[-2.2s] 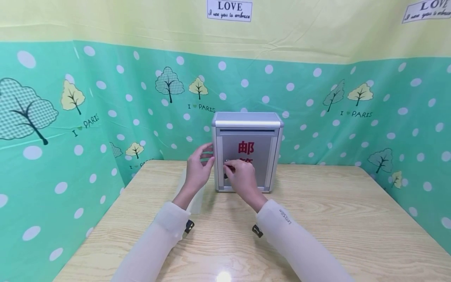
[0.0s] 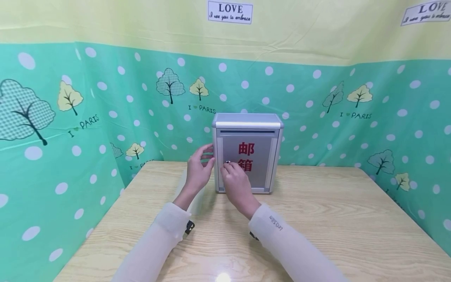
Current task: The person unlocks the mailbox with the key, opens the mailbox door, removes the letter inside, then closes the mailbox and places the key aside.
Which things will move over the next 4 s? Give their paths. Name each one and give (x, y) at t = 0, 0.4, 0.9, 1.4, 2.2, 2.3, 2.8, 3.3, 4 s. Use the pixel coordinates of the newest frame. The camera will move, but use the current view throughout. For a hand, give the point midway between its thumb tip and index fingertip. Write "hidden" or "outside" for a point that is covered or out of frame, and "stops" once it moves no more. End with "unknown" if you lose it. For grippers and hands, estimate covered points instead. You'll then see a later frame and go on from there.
bunch of keys with black heads: (228, 164) (228, 164) (228, 165) (228, 168) (230, 185) (232, 186) (234, 197) (234, 202) (237, 209)
right hand: (220, 171) (220, 171) (220, 173) (221, 173) (223, 182) (223, 184) (228, 193) (229, 197) (230, 198)

